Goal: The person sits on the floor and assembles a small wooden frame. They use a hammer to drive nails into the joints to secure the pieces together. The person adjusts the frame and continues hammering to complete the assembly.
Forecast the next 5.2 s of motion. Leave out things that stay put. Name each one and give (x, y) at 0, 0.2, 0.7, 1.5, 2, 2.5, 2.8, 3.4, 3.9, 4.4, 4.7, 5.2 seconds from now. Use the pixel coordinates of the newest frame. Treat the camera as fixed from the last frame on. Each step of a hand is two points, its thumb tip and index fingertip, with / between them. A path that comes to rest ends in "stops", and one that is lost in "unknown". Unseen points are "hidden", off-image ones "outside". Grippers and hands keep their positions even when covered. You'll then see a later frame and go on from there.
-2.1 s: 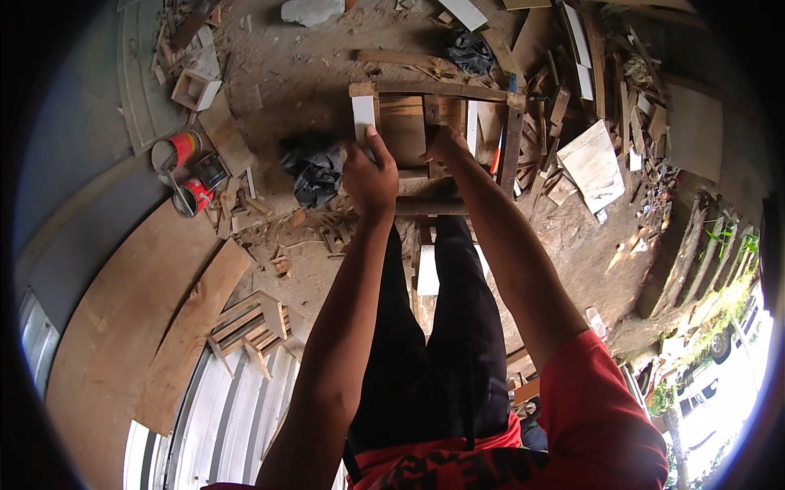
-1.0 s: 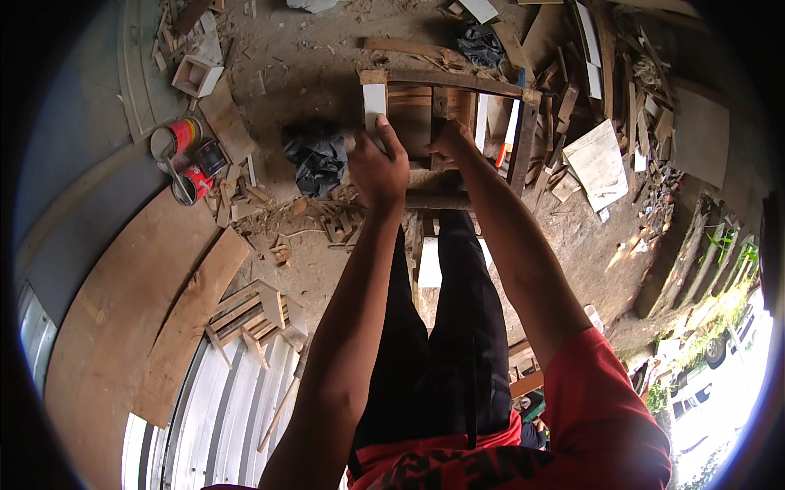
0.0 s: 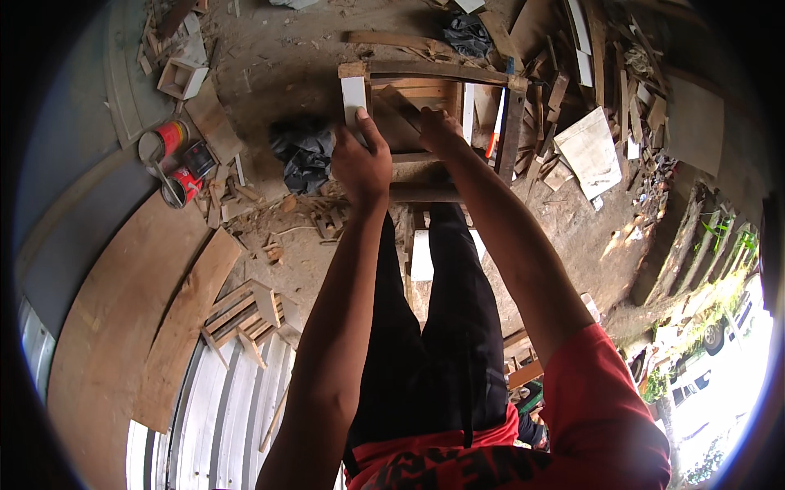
right hand: (419, 133)/(427, 117) (426, 119)/(428, 109) (429, 118)/(425, 102) (424, 121)/(422, 108) (430, 126)/(428, 106) (430, 126)/(429, 111) (433, 126)/(432, 110) (427, 126)/(428, 112) (424, 131)/(422, 109) (421, 122)/(418, 101) (399, 127)/(396, 115) (402, 124)/(406, 113)

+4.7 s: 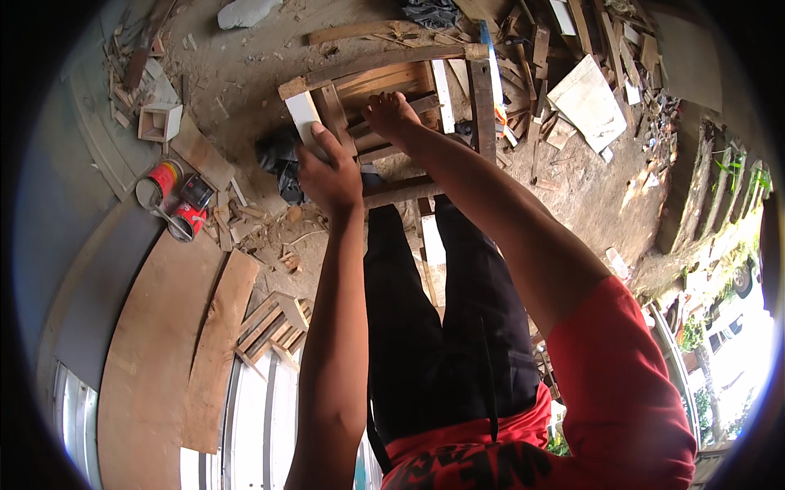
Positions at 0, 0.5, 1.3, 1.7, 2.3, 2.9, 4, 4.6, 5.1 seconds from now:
small wooden chair frame: (396, 122) (397, 122) (396, 122) (395, 122) (397, 131) (402, 138) (405, 99) (433, 130) (432, 134)
left hand: (319, 126)/(321, 142) (319, 125)/(320, 141) (318, 127)/(319, 142) (319, 128)/(319, 143) (288, 137)/(318, 135) (353, 117)/(347, 118) (358, 120)/(348, 108) (390, 137)/(389, 125) (361, 128)/(347, 110)
right hand: (377, 121)/(371, 109) (379, 117)/(381, 105) (379, 114)/(380, 101) (377, 116)/(376, 104) (392, 140)/(402, 123) (443, 97)/(442, 96) (452, 91)/(441, 89) (489, 122)/(479, 115) (484, 115)/(476, 112)

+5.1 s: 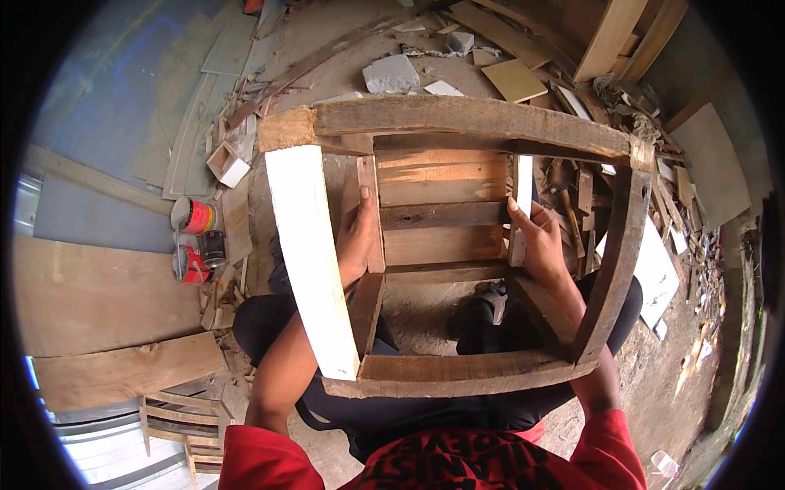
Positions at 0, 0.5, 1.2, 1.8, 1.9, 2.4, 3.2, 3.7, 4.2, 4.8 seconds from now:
small wooden chair frame: (448, 233) (434, 203) (410, 185) (414, 191) (413, 192) (412, 193) (407, 191) (410, 191) (410, 198) (404, 197)
short dark wooden slat: (443, 216) (443, 216) (443, 216) (443, 216) (443, 216) (432, 171) (430, 166) (431, 167) (424, 156) (421, 158)
left hand: (363, 193)/(364, 198) (366, 174)/(393, 182) (371, 260)/(373, 269) (399, 222)/(399, 219) (417, 196)/(407, 188) (442, 186)/(425, 177) (439, 188)/(422, 181) (440, 188)/(423, 181) (440, 158)/(419, 144) (440, 156)/(422, 146)
right hand: (512, 201)/(503, 205) (512, 149)/(512, 146) (429, 118)/(439, 99) (422, 140)/(435, 126) (422, 141)/(434, 128) (423, 144)/(438, 132) (437, 146)/(439, 129) (439, 148)/(444, 130) (439, 148)/(447, 134) (441, 118)/(440, 91)

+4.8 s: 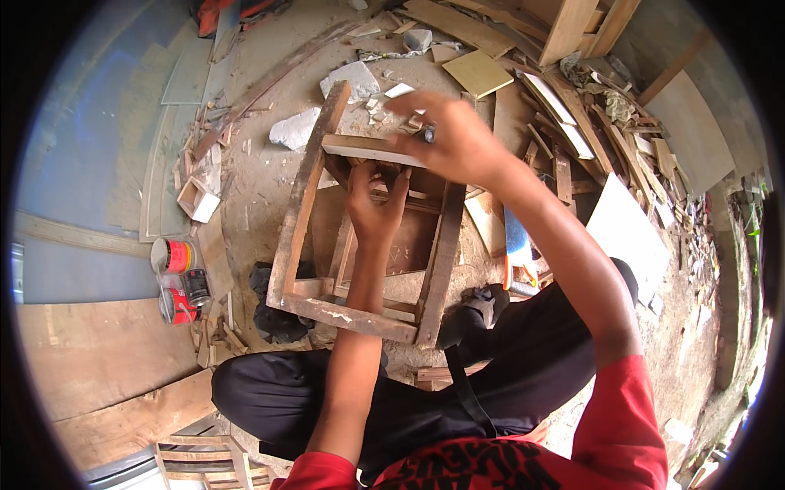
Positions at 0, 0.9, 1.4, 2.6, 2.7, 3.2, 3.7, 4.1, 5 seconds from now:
small wooden chair frame: (372, 223) (367, 223) (361, 223) (370, 233) (368, 238) (385, 237) (387, 239) (387, 207) (410, 211)
short dark wooden slat: (383, 181) (405, 198) (441, 187) (448, 130) (441, 119) (387, 123) (333, 120) (267, 387) (129, 391)
left hand: (404, 173)/(384, 165) (403, 172)/(377, 163) (391, 179)/(341, 164) (397, 196)/(345, 162) (394, 202)/(341, 168) (405, 218)/(358, 190) (393, 218)/(343, 195) (354, 262)/(348, 252) (203, 312)/(195, 305)
right hand: (397, 138)/(393, 107) (509, 208)/(512, 202) (505, 229)/(514, 224) (461, 172)/(466, 173) (449, 163)/(454, 163) (393, 168)/(394, 161) (427, 109)/(429, 107) (498, 164)/(496, 162) (287, 288)/(283, 281)

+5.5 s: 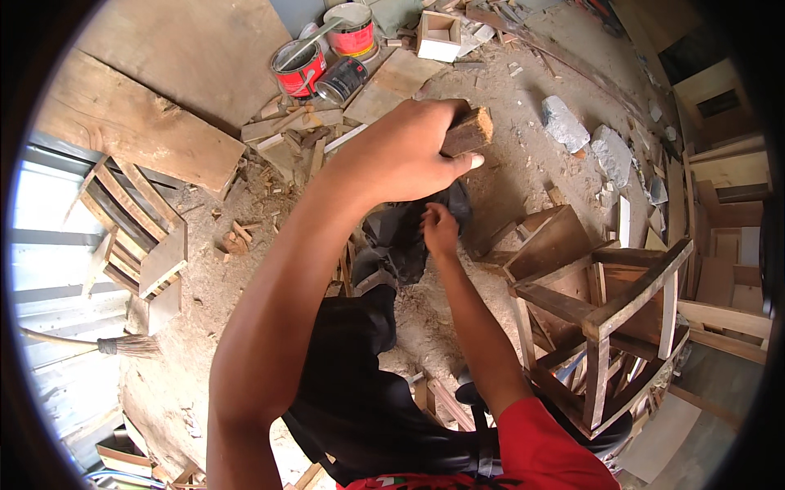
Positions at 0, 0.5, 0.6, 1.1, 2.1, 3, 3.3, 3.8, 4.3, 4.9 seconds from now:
short dark wooden slat: (465, 134) (472, 141) (480, 144) (480, 150) (488, 124) (474, 198) (508, 161) (530, 174) (500, 164) (478, 153)
metal nail: hidden hidden hidden hidden (461, 214) (503, 236) (465, 241) hidden hidden hidden
left hand: (475, 157)/(464, 134) (480, 163)/(466, 138) (485, 167)/(470, 142) (486, 176)/(472, 148) (496, 160)/(482, 133) (497, 228)/(476, 200) (523, 190)/(500, 154) (523, 195)/(515, 159) (511, 189)/(490, 156) (486, 177)/(468, 149)
right hand: (427, 216)/(429, 204) (442, 220)/(444, 204) (444, 220)/(444, 206) (451, 218)/(453, 205) (473, 226)/(473, 222) (539, 245)/(529, 235) (470, 244)/(470, 243) (450, 224)/(449, 213) (444, 211)/(447, 199) (452, 217)/(453, 214)

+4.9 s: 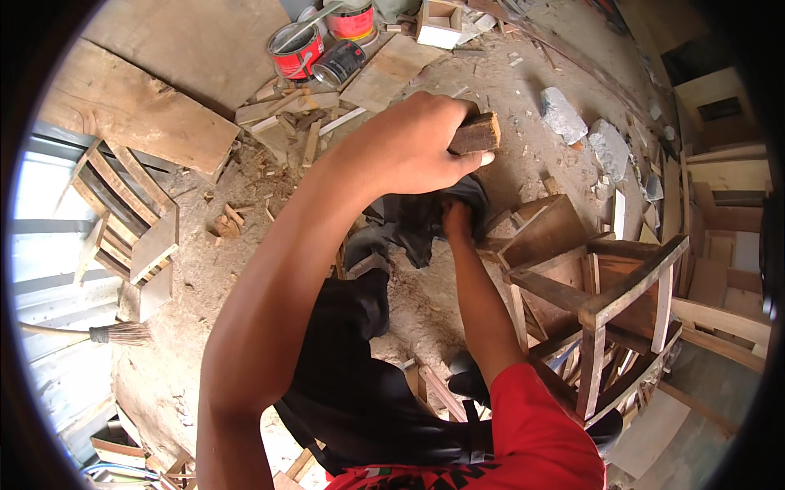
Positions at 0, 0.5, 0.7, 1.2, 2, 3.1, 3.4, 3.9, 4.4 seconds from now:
short dark wooden slat: (473, 135) (492, 138) (490, 136) (487, 133) (470, 123) (494, 136) (495, 136) (486, 130) (463, 124)
left hand: (481, 159)/(463, 132) (496, 160)/(472, 139) (494, 159)/(473, 133) (492, 156)/(473, 134) (478, 149)/(462, 120) (500, 160)/(486, 128) (498, 159)/(485, 126) (496, 153)/(480, 126) (482, 168)/(469, 143)
right hand: (444, 203)/(445, 200) (438, 200)/(440, 191) (439, 202)/(442, 192) (440, 205)/(444, 194) (453, 202)/(451, 200) (439, 216)/(443, 207) (441, 217)/(442, 206) (445, 213)/(445, 211) (465, 234)/(456, 223)

